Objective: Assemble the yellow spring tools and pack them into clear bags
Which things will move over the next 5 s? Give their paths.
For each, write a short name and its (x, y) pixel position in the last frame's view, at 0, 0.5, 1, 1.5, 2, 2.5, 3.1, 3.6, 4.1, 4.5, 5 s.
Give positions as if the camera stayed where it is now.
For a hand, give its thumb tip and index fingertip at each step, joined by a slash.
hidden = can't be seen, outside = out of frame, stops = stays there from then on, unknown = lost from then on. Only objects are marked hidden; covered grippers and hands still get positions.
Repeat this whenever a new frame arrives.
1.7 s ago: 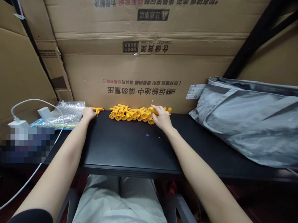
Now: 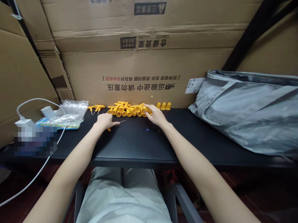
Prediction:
yellow T-handle corkscrew: (114, 125) (120, 123) (120, 116) stops
yellow plastic sleeve: (147, 110) (146, 110) (136, 114) (133, 116) stops
left hand: (120, 124)/(112, 122) (116, 124)/(117, 122) (117, 118)/(118, 114) (120, 119)/(121, 116) stops
right hand: (146, 112)/(142, 105) (145, 114)/(143, 109) (138, 116)/(133, 112) (135, 118)/(130, 113) (135, 118)/(129, 114) (134, 118)/(135, 118) (133, 115)/(135, 116) (134, 114)/(138, 119) (132, 117)/(132, 112) (133, 120)/(133, 113) (133, 116)/(136, 118)

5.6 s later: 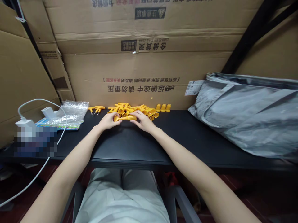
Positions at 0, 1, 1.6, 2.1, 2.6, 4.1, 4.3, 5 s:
yellow T-handle corkscrew: (120, 118) (121, 119) (121, 120) (120, 119) (120, 119) (143, 97) (148, 99) (135, 97)
yellow plastic sleeve: (131, 118) (133, 119) (133, 120) (132, 119) (132, 119) (152, 105) (155, 106) (140, 101)
left hand: (121, 121)/(119, 118) (123, 121)/(120, 119) (124, 123)/(121, 117) (123, 122)/(120, 117) (123, 123)/(120, 117) (122, 120)/(121, 111) (122, 121)/(121, 112) (123, 121)/(123, 117)
right hand: (131, 121)/(128, 114) (131, 122)/(129, 118) (130, 123)/(131, 121) (130, 123)/(129, 117) (131, 122)/(130, 118) (147, 106)/(150, 103) (151, 106)/(155, 103) (136, 100)/(140, 99)

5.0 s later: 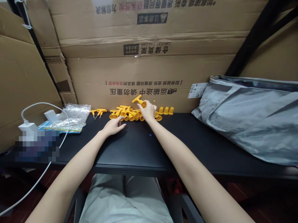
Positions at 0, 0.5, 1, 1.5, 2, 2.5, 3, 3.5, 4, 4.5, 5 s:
yellow T-handle corkscrew: (138, 100) (128, 103) (124, 108) stops
yellow plastic sleeve: (143, 104) (132, 106) (129, 111) stops
yellow plastic sleeve: (161, 110) (161, 110) (161, 110) (161, 110) (161, 110) (165, 112) (165, 114) (168, 116) (166, 117) stops
left hand: (125, 125)/(125, 120) (125, 125)/(125, 121) (125, 126)/(126, 123) (125, 127)/(125, 127) (125, 127)/(126, 128) (125, 127)/(126, 128) (125, 127)/(126, 128) (125, 127)/(125, 128) (114, 117)/(114, 118) (98, 118)/(97, 117) (100, 105)/(99, 106)
right hand: (139, 103)/(143, 102) (129, 105)/(132, 104) (128, 109)/(130, 108) (169, 106)/(168, 102) (163, 112)/(159, 108) (164, 113)/(163, 111) (164, 115)/(165, 111) (164, 119)/(167, 118) (162, 121)/(166, 119) stops

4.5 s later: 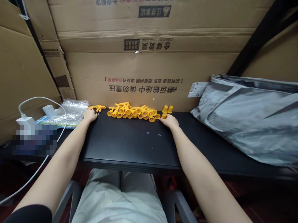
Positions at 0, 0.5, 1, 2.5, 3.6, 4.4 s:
yellow T-handle corkscrew: (96, 109) (98, 104) (105, 118) (110, 122) (117, 121) (120, 120)
yellow plastic sleeve: (164, 115) (164, 115) (164, 115) (161, 107) (136, 117) (132, 118)
left hand: (97, 114)/(96, 113) (98, 101)/(98, 102) (110, 110)/(108, 111) (110, 123)/(107, 119) (114, 124)/(115, 120) (117, 122)/(119, 119)
right hand: (160, 119)/(163, 118) (160, 118)/(163, 118) (159, 119)/(163, 118) (160, 109)/(161, 104) (140, 119)/(135, 113) (133, 120)/(130, 114)

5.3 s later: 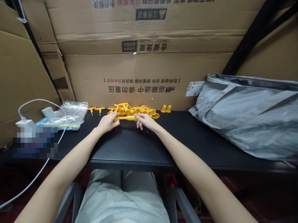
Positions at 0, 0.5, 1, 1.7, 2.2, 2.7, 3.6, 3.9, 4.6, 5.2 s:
yellow T-handle corkscrew: (121, 118) (121, 119) (121, 118) (121, 119) (121, 119) (121, 119) (136, 97) (136, 103) (134, 108) (134, 108)
yellow plastic sleeve: (131, 118) (131, 118) (132, 117) (133, 118) (132, 119) (133, 119) (142, 103) (141, 107) (138, 111) (138, 111)
right hand: (133, 115)/(137, 120) (130, 122)/(130, 113) (131, 121)/(130, 117) (131, 121)/(131, 118) (130, 122)/(131, 119) (130, 122)/(130, 120) (137, 104)/(140, 100) (136, 107)/(140, 106) unknown

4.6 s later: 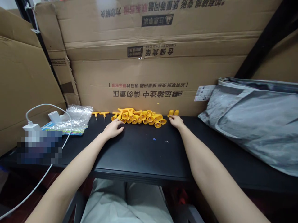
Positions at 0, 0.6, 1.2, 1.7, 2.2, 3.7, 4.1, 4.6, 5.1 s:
yellow T-handle corkscrew: (104, 114) (104, 114) (105, 113) (104, 114) (104, 107) (116, 122) (119, 122) (122, 120) (124, 122)
yellow plastic sleeve: (171, 113) (171, 113) (181, 109) (172, 107) (170, 108) (153, 111) (149, 110) (137, 120) (138, 122)
left hand: (123, 128)/(125, 125) (125, 129)/(126, 128) (106, 116)/(108, 113) (103, 118)/(107, 116) (105, 109)/(107, 108) (119, 122)/(117, 117) (120, 122)/(121, 122) stops

